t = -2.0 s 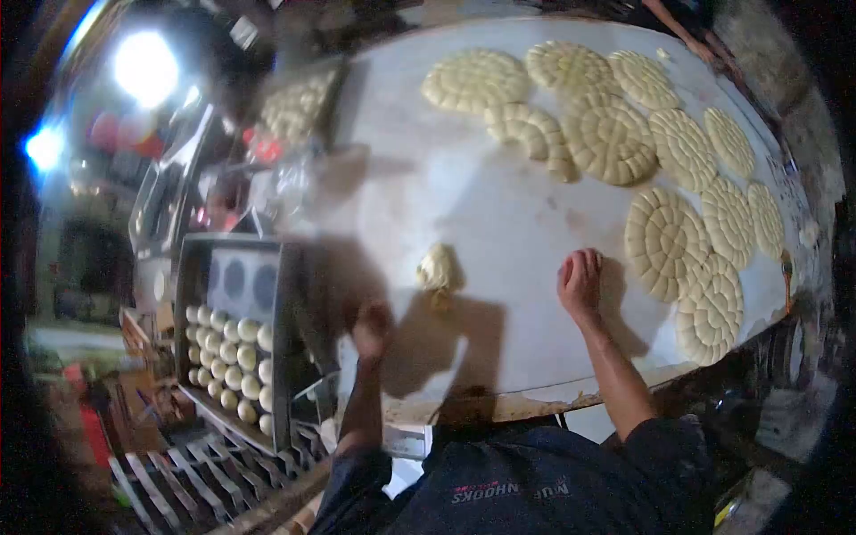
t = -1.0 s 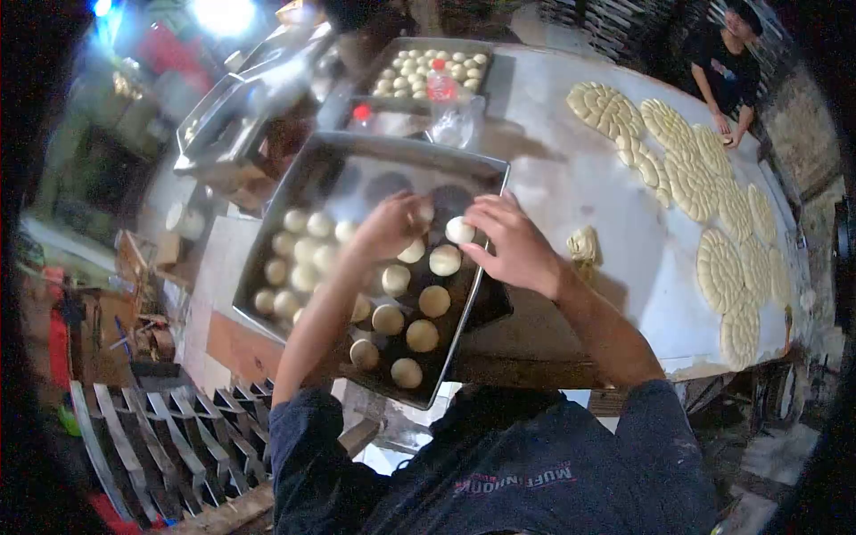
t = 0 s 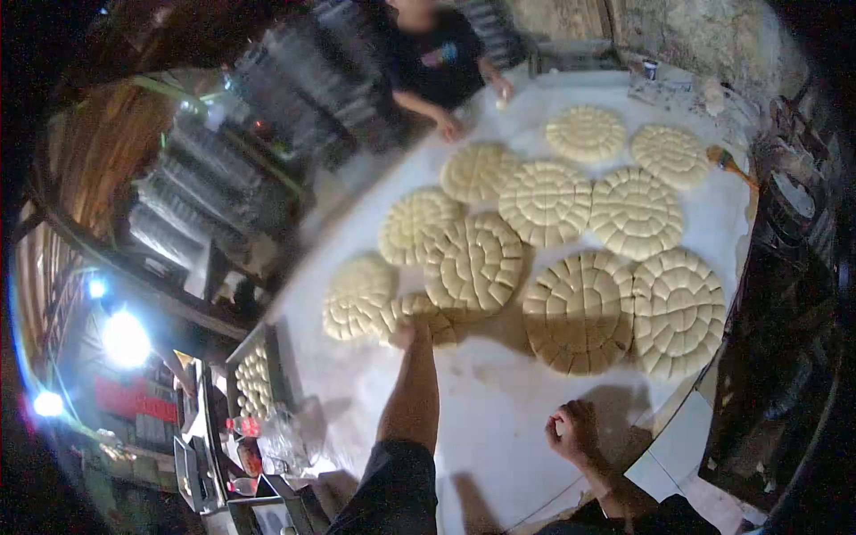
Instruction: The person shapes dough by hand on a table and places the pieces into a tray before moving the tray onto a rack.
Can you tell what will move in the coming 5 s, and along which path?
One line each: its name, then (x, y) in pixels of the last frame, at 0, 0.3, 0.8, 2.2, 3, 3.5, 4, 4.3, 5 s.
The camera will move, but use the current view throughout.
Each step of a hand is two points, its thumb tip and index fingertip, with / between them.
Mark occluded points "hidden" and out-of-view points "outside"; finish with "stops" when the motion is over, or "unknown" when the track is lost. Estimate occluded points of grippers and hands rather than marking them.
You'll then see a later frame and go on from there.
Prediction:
round dough ball: hidden hidden (471, 483) (526, 426) (345, 525) (293, 526) stops
round dough ball: hidden (426, 408) (427, 521) outside (270, 528) hidden hidden hidden (283, 516)
round dough ball: hidden hidden hidden hidden hidden hidden hidden (409, 370) outside
left hand: (407, 306)/(404, 315) (420, 400)/(403, 400) (427, 521)/(426, 510) (417, 518)/(408, 511) (283, 533)/(268, 519) (275, 516)/(251, 492) (402, 323)/(392, 336) (403, 361)/(384, 362) outside/(402, 532)
right hand: (552, 419)/(557, 414) (542, 409)/(548, 410) (462, 492)/(480, 474) (508, 433)/(507, 431) outside/(326, 527) (399, 504)/(401, 501) (553, 431)/(559, 431) (548, 409)/(553, 409) (466, 496)/(480, 480)

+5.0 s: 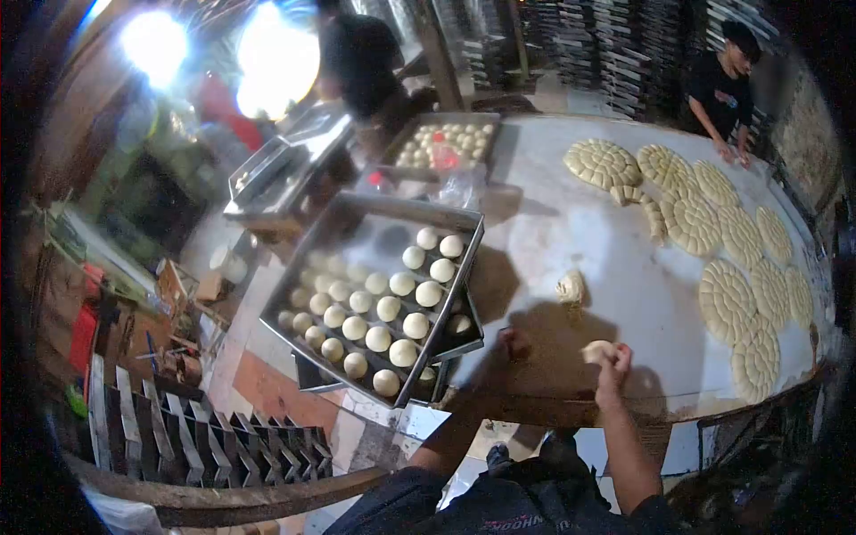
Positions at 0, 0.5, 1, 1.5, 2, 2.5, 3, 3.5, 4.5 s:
round dough ball: (598, 352) (653, 335) (645, 320) (646, 304) (632, 328) (426, 242) hidden hidden (402, 235)
round dough ball: (516, 346) (525, 330) (533, 314) (534, 311) (448, 322) hidden hidden hidden (388, 256)
round dough ball: hidden hidden hidden hidden hidden hidden hidden (646, 256) (507, 362)
left hand: (517, 340)/(521, 340) (561, 328)/(548, 313) (546, 314)/(543, 305) (546, 312)/(544, 311) (439, 334)/(446, 296) (396, 262)/(379, 217) (644, 229)/(637, 224) (656, 243)/(642, 240) (522, 354)/(515, 343)
right hand: (603, 345)/(619, 341) (643, 329)/(650, 327) (641, 313)/(647, 309) (640, 296)/(643, 293) (620, 315)/(622, 319) (412, 243)/(410, 229) (669, 351)/(673, 351) (689, 336)/(693, 338) (657, 368)/(664, 366)

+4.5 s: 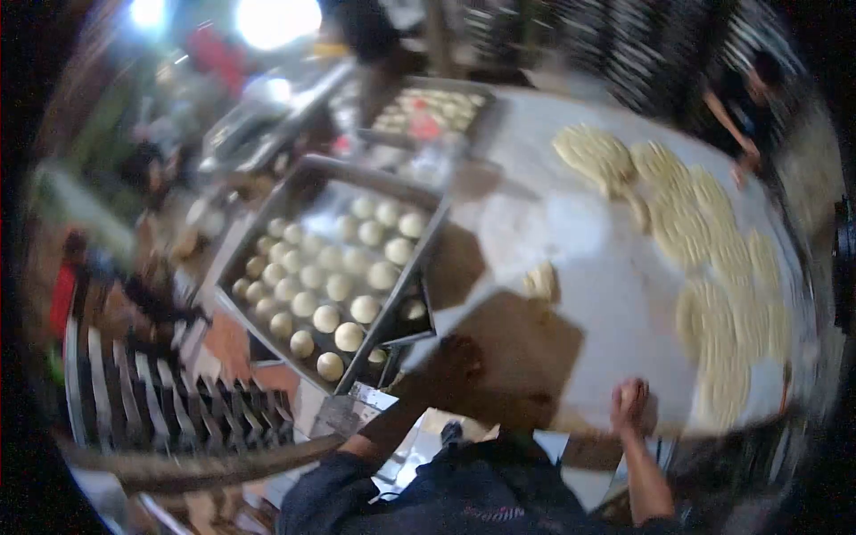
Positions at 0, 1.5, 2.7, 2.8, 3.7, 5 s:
round dough ball: (630, 395) (616, 338) hidden hidden hidden hidden
left hand: (479, 346)/(473, 334) (482, 382)/(489, 368) (580, 218)/(591, 193) (609, 215)/(598, 204) (571, 277)/(562, 263) (514, 353)/(515, 337)
right hand: (621, 380)/(629, 379) (614, 335)/(618, 338) (618, 334)/(619, 336) (651, 362)/(651, 366) (637, 350)/(637, 352) (606, 378)/(611, 372)

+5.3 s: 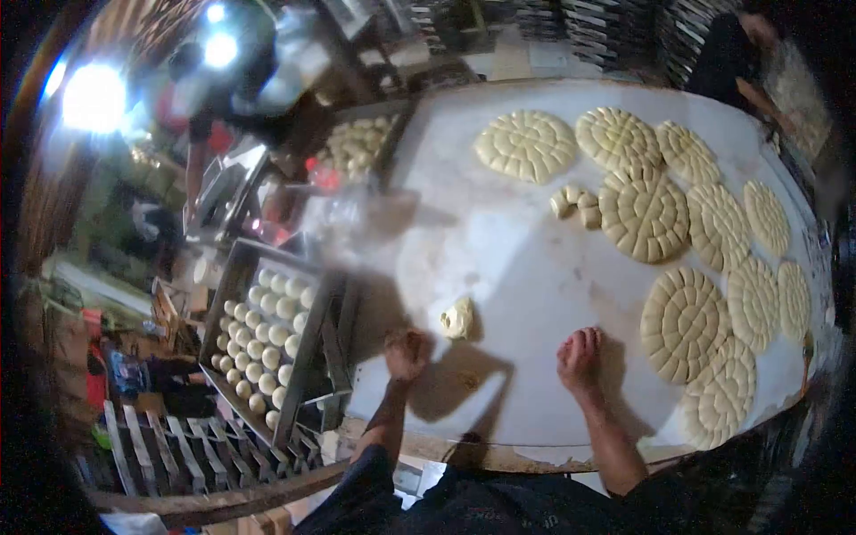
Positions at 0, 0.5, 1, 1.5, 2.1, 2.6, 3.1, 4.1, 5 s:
round dough ball: (409, 348) (397, 347) (227, 357) hidden hidden hidden hidden hidden hidden
round dough ball: (579, 353) (571, 330) (486, 342) (190, 313) hidden hidden hidden hidden hidden
round dough ball: hidden hidden hidden hidden hidden (564, 214) (451, 367) hidden (409, 345)
round dough ball: hidden hidden hidden hidden hidden hidden hidden (549, 394) (579, 333)
left hand: (422, 342)/(417, 336) (416, 341)/(414, 332) (244, 372)/(250, 357) (220, 292)/(208, 263) (523, 242)/(529, 210) (575, 226)/(568, 207) (470, 373)/(459, 357) (461, 383)/(456, 372) (422, 342)/(418, 330)
right hand: (564, 348)/(572, 347) (572, 321)/(579, 317) (505, 316)/(507, 323) (235, 298)/(234, 289) (582, 385)/(585, 387) (624, 402)/(628, 402) (573, 408)/(574, 404) (538, 392)/(544, 387) (570, 323)/(572, 321)

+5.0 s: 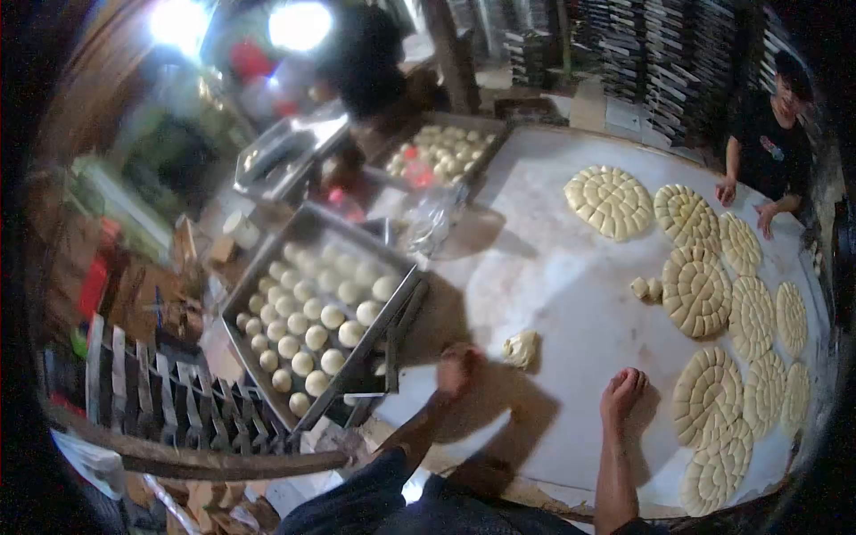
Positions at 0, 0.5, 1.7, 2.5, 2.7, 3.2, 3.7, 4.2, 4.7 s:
round dough ball: (461, 362) (302, 361) hidden hidden hidden hidden hidden hidden hidden
round dough ball: (625, 387) (598, 409) hidden hidden hidden hidden hidden hidden hidden
round dough ball: hidden hidden hidden (519, 426) (483, 410) (459, 389) (437, 368) (453, 345) (337, 444)
round dough ball: hidden hidden hidden (547, 431) (535, 438) (585, 431) (631, 421) (639, 396) (613, 458)
left hand: (476, 363)/(474, 350) (294, 362)/(309, 344) (643, 295)/(641, 258) (529, 426)/(529, 421) (497, 422)/(491, 412) (466, 381)/(458, 372) (444, 358)/(444, 356) (465, 349)/(464, 338) (331, 429)/(346, 414)
right hand: (619, 376)/(621, 374) (594, 387)/(593, 393) (623, 446)/(626, 449) (525, 430)/(548, 420) (543, 434)/(562, 436) (619, 438)/(627, 439) (620, 414)/(625, 410) (634, 384)/(637, 384) (612, 438)/(610, 440)

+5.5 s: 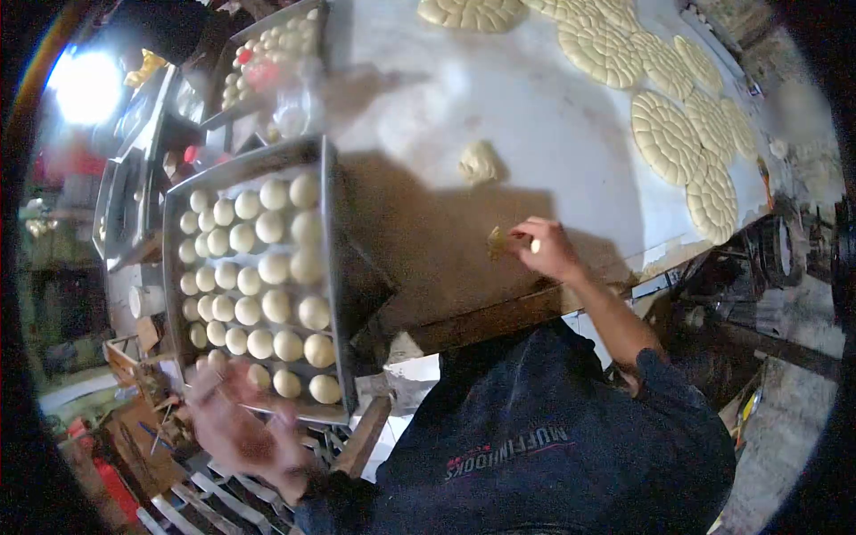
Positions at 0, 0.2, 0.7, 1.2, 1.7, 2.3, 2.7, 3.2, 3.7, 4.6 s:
square metal baking tray: (257, 278) (257, 278) (257, 278) (257, 278) (257, 278) (257, 278) (257, 278) (257, 278) (257, 278) (272, 230)
soft yellowish lump: (479, 163) (479, 163) (479, 163) (479, 163) (567, 158) (556, 163) stops
round dough ball: (534, 245) (508, 243) hidden hidden hidden (632, 222) (606, 201) (206, 227) hidden hidden
left hand: (281, 388)/(240, 363) (484, 304)/(466, 284) (608, 188)/(606, 180) (524, 173)/(504, 170) (567, 169)/(549, 147) (448, 234)/(415, 221) (452, 239)/(424, 228) (425, 394)/(428, 368) (300, 450)/(280, 446) (277, 358)/(283, 357)
right hand: (516, 241)/(512, 231) (505, 244)/(498, 234) (609, 181)/(603, 192) (618, 175)/(622, 180) (615, 215)/(620, 214) (611, 209)/(615, 206) (598, 194)/(598, 187) (211, 234)/(188, 202) (339, 75)/(338, 57) (535, 170)/(530, 147)

